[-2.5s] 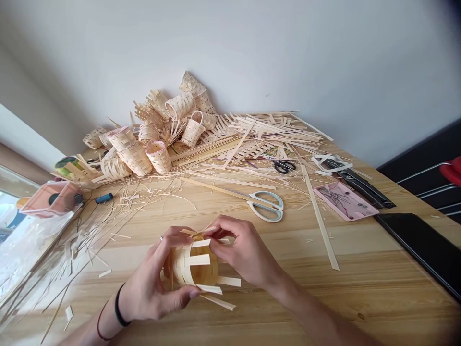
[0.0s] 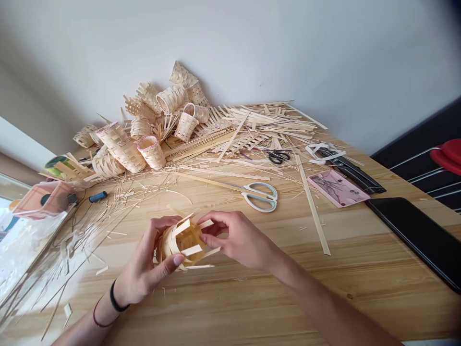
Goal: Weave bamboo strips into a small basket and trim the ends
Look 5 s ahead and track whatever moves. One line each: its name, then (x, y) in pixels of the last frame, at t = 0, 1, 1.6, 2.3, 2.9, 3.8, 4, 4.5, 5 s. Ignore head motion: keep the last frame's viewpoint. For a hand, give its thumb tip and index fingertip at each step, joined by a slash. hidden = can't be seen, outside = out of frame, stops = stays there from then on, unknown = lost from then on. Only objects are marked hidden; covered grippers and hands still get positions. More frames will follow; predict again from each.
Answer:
small unfinished woven bamboo basket: (179, 244) (182, 231) (183, 231) (182, 228) (186, 240) (191, 246) (186, 236) (184, 230) (187, 234)
left hand: (179, 254)/(178, 225) (186, 254)/(180, 213) (186, 254)/(179, 212) (182, 251)/(177, 212) (179, 267)/(184, 221) (180, 273)/(181, 218) (178, 262)/(173, 211) (178, 257)/(175, 213) (187, 260)/(181, 214)
right hand: (198, 236)/(192, 232) (186, 251)/(189, 218) (186, 253)/(189, 218) (187, 248)/(188, 218) (214, 215)/(202, 216) (209, 214)/(192, 215) (211, 210)/(204, 209) (208, 219)/(198, 217) (210, 234)/(191, 220)

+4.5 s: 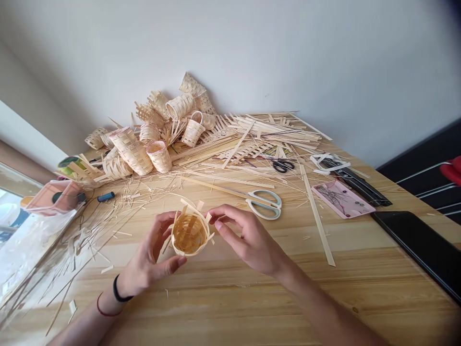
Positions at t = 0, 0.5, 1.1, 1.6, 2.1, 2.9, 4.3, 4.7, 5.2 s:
small unfinished woven bamboo basket: (190, 233) (192, 237) (197, 253) (194, 265) (192, 266) (195, 264) (180, 246) (194, 233) (189, 230)
left hand: (184, 259)/(182, 216) (191, 262)/(187, 217) (200, 269)/(199, 228) (195, 297)/(196, 232) (208, 304)/(200, 247) (209, 301)/(203, 237) (164, 246)/(175, 222) (181, 266)/(176, 206) (188, 253)/(184, 213)
right hand: (213, 223)/(204, 221) (216, 238)/(197, 223) (210, 232)/(207, 226) (201, 243)/(201, 245) (200, 243)/(199, 248) (206, 244)/(205, 250) (210, 245)/(194, 219) (192, 261)/(194, 216) (200, 256)/(195, 215)

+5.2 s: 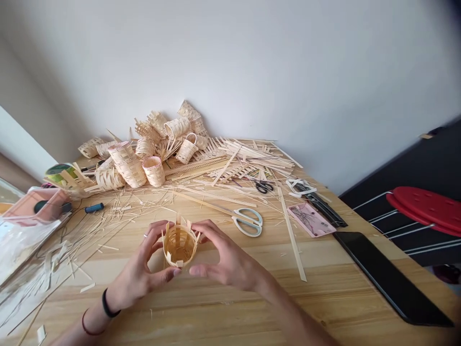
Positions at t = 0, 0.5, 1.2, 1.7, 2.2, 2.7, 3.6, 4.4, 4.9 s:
small unfinished woven bamboo basket: (179, 244) (169, 243) (176, 254) (175, 259) (167, 266) (168, 255) (174, 247) (172, 249) (176, 265)
flat bamboo weaving strip: (207, 204) (205, 204) (201, 194) (194, 201) (185, 221) (178, 217) (188, 221) (196, 229) (202, 235)
left hand: (177, 267)/(175, 226) (159, 245)/(164, 215) (159, 273)/(177, 230) (157, 277)/(175, 233) (140, 275)/(167, 229) (144, 267)/(163, 224) (162, 269)/(166, 222) (168, 275)/(171, 232) (174, 289)/(181, 241)
right hand: (188, 270)/(186, 229) (225, 212)/(223, 209) (227, 206)/(225, 209) (221, 210)/(219, 214) (212, 226)/(210, 230) (210, 231)/(208, 235) (218, 230)/(209, 232) (218, 241)/(213, 245) (221, 241)/(214, 236)

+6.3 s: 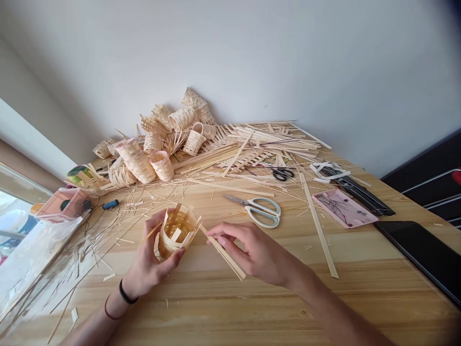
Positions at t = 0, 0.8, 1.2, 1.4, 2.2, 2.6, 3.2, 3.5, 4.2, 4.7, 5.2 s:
small unfinished woven bamboo basket: (176, 233) (181, 240) (183, 241) (180, 238) (181, 236) (185, 238) (188, 244) (188, 242) (188, 247) stops
flat bamboo weaving strip: (207, 234) (209, 238) (207, 241) (207, 234) (195, 253) (193, 248) (197, 251) (195, 251) (193, 259) (197, 247) (199, 240)
left hand: (181, 251)/(171, 214) (184, 258)/(184, 232) (185, 255)/(183, 231) (184, 250)/(178, 225) (187, 249)/(179, 225) (189, 248)/(184, 228) (190, 252)/(193, 233) (189, 252)/(193, 231) (190, 257)/(197, 234) stops
right hand: (217, 241)/(204, 238) (211, 241)/(218, 245) (212, 241)/(217, 245) (213, 245)/(211, 245) (196, 263)/(193, 269) (207, 239)/(207, 247) (208, 243)/(211, 259) (209, 250)/(198, 255) (195, 264)/(202, 262) (209, 251)/(202, 256) (210, 241)/(208, 247)

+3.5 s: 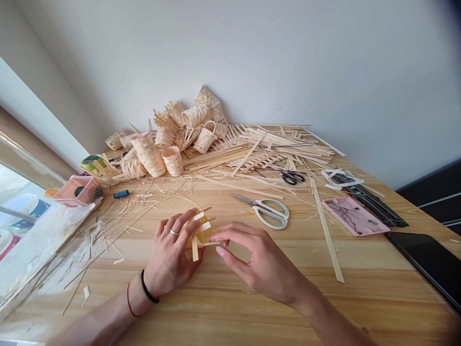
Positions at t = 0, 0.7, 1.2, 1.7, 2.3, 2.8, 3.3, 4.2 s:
small unfinished woven bamboo basket: (197, 234) (198, 237) (198, 236) (199, 237) (203, 245) (203, 246) (204, 241) (199, 239)
flat bamboo weaving strip: (205, 242) (203, 249) (206, 238) (209, 232) (205, 256) (203, 256) (202, 252) hidden
left hand: (197, 243)/(203, 223) (197, 248)/(207, 226) (200, 246)/(205, 224) (200, 248)/(206, 225) (205, 261)/(211, 233) (208, 262)/(211, 235) (207, 258)/(209, 231) (189, 238)/(188, 220)
right hand: (220, 241)/(209, 245) (206, 252)/(213, 252) (219, 242)/(213, 247) (222, 233)/(218, 239) (219, 247)/(215, 251) (217, 250)/(208, 254) (212, 259)/(206, 255) (210, 263)/(213, 213)

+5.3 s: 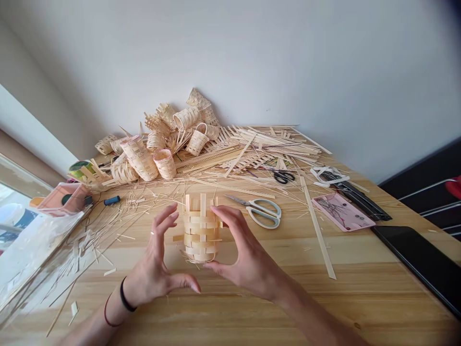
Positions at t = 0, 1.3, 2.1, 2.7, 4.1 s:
small unfinished woven bamboo basket: (201, 232) (194, 239) stops
left hand: (199, 280)/(178, 213) (188, 260)/(182, 216) stops
right hand: (204, 261)/(210, 207) (202, 269)/(206, 212) (198, 276)/(208, 210) (202, 274)/(205, 216) (200, 269)/(205, 213)

